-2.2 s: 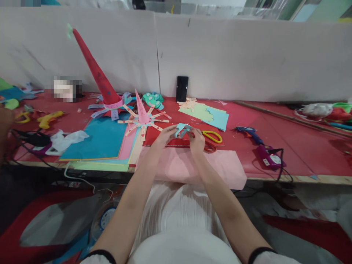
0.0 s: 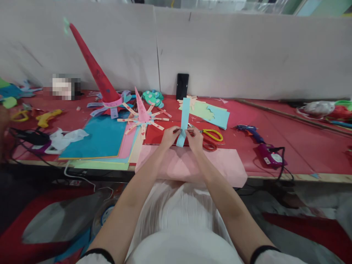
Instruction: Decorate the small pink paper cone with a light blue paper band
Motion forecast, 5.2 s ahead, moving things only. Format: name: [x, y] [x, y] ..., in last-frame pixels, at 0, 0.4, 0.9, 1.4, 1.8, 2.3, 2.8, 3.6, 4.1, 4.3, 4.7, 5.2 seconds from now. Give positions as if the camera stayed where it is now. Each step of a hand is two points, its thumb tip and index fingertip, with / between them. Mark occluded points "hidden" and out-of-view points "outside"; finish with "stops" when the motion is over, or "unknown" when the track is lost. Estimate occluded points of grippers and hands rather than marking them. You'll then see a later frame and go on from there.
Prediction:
light blue paper strip: [184, 122] [184, 123] [183, 124] [184, 124] [183, 125] [183, 125] [183, 129] [184, 125] [173, 122] [174, 123] [179, 123] [178, 123]
left hand: [180, 131]/[183, 130] [180, 130]/[182, 131] [180, 131]/[181, 132] [180, 131]/[182, 131] [181, 131]/[181, 133] [180, 130]/[181, 131] [181, 130]/[182, 132] [180, 131]/[181, 132] [171, 123]/[172, 123] [165, 121]/[166, 119] [167, 121]/[168, 120] [169, 122]/[168, 120]
right hand: [186, 130]/[186, 130] [185, 130]/[185, 131] [185, 131]/[184, 132] [186, 130]/[185, 131] [185, 130]/[185, 132] [186, 130]/[185, 131] [186, 130]/[185, 132] [185, 131]/[184, 132] [191, 127]/[187, 130] [192, 126]/[187, 133] [200, 125]/[198, 123] [205, 124]/[194, 127]

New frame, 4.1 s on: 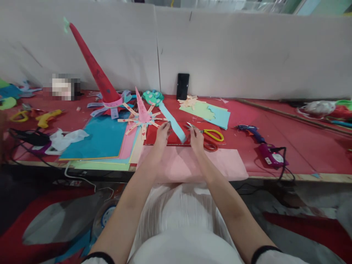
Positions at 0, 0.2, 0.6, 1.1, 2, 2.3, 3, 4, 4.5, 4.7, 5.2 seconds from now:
light blue paper strip: [173, 122] [175, 123] [180, 123] [179, 123] [171, 119] [178, 116] [189, 124] [196, 125] stops
left hand: [172, 123]/[173, 123] [166, 121]/[167, 119] [168, 121]/[168, 120] [170, 122]/[169, 120] [174, 122]/[170, 123] [181, 124]/[178, 128] [186, 132]/[184, 132] stops
right hand: [192, 127]/[188, 130] [192, 126]/[188, 133] [201, 125]/[198, 123] [206, 124]/[195, 127] [196, 123]/[187, 132] [191, 124]/[186, 132] [194, 127]/[193, 133] [193, 128]/[191, 130] [191, 130]/[189, 132] [192, 130]/[191, 132] [193, 131]/[191, 131]

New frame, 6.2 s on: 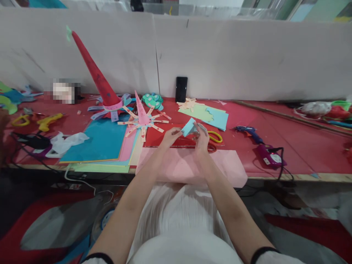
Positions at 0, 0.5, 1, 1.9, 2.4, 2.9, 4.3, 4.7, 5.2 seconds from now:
light blue paper strip: [189, 127] [189, 129] [190, 130] [194, 133] [194, 133] [215, 132] [190, 135] [186, 138] [186, 129]
small pink paper cone with radiating strips: [142, 117] [142, 117] [142, 117] [141, 111] [140, 100] [169, 111] [176, 120] stops
left hand: [183, 132]/[182, 133] [186, 136]/[184, 138] [186, 136]/[185, 136] [152, 111]/[140, 106] [147, 103]/[139, 98] [175, 116]/[168, 108] [183, 127]/[184, 122] [187, 129]/[191, 125] [160, 107]/[167, 113]
right hand: [200, 126]/[198, 124] [194, 129]/[194, 124] [198, 126]/[197, 124] [195, 129]/[199, 124] [194, 130]/[198, 125] [218, 130]/[224, 125] [208, 122]/[204, 117] [191, 123]/[187, 123] [195, 128]/[192, 121]

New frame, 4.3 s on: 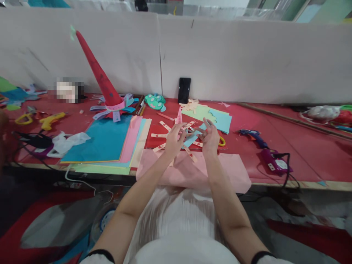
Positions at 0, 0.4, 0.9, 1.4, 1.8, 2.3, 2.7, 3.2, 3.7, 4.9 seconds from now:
light blue paper strip: [193, 137] [188, 141] [188, 131] [189, 137] [194, 123] [195, 130] [189, 122] [195, 125] [192, 127] [173, 122]
left hand: [185, 129]/[186, 124] [190, 132]/[194, 127] [163, 109]/[169, 115] [165, 112]/[167, 105] [184, 126]/[181, 126] [191, 135]/[190, 134] [186, 126]/[183, 123] [191, 131]/[186, 133] [192, 135]/[188, 130] [161, 121]/[163, 119]
right hand: [211, 125]/[207, 119] [194, 126]/[190, 126] [198, 131]/[195, 123] [193, 132]/[195, 136] [198, 130]/[201, 123] [196, 132]/[197, 126] [203, 129]/[203, 124] [194, 131]/[194, 135] [194, 132]/[194, 134] [178, 125]/[178, 127]

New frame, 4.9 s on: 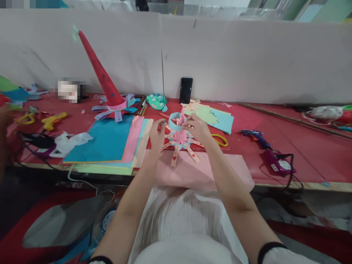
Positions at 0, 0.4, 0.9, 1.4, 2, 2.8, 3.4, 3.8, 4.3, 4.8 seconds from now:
light blue paper strip: [175, 122] [179, 140] [181, 141] [180, 142] [183, 142] stops
yellow-handled scissors: [218, 139] [218, 139] [218, 139] [218, 139] [218, 139] [218, 139] [218, 139] [211, 135] [214, 134] [223, 133]
red-handled scissors: hidden [214, 150] [214, 150] [214, 150] [214, 150] [214, 150] [214, 150] [214, 150] [211, 141] [216, 138]
left hand: [164, 121]/[165, 119] [173, 130]/[174, 133] [173, 132]/[176, 132] [178, 137]/[179, 137] [180, 139]/[182, 140] stops
right hand: [180, 125]/[181, 127] [183, 140]/[182, 142] [183, 139]/[183, 140] [184, 140]/[182, 141] [187, 135]/[185, 137] [196, 130]/[192, 133] [198, 131]/[194, 131] [211, 138]/[207, 131] [214, 136]/[212, 131] [223, 134]/[221, 129]

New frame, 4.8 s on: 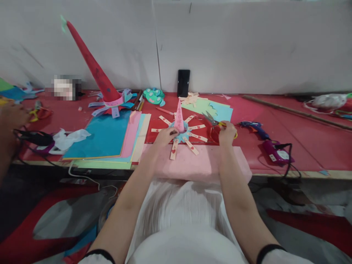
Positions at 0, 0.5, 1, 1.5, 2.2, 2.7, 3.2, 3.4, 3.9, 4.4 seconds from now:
yellow-handled scissors: [221, 125] [227, 130] stops
right hand: [222, 127]/[219, 122] [198, 124]/[194, 120] [187, 131]/[185, 131] [185, 134]/[181, 133] [183, 135]/[182, 135] [186, 131]/[184, 132] [190, 127]/[188, 129] [190, 127]/[189, 129] [185, 133]/[182, 132] [185, 132]/[184, 132]

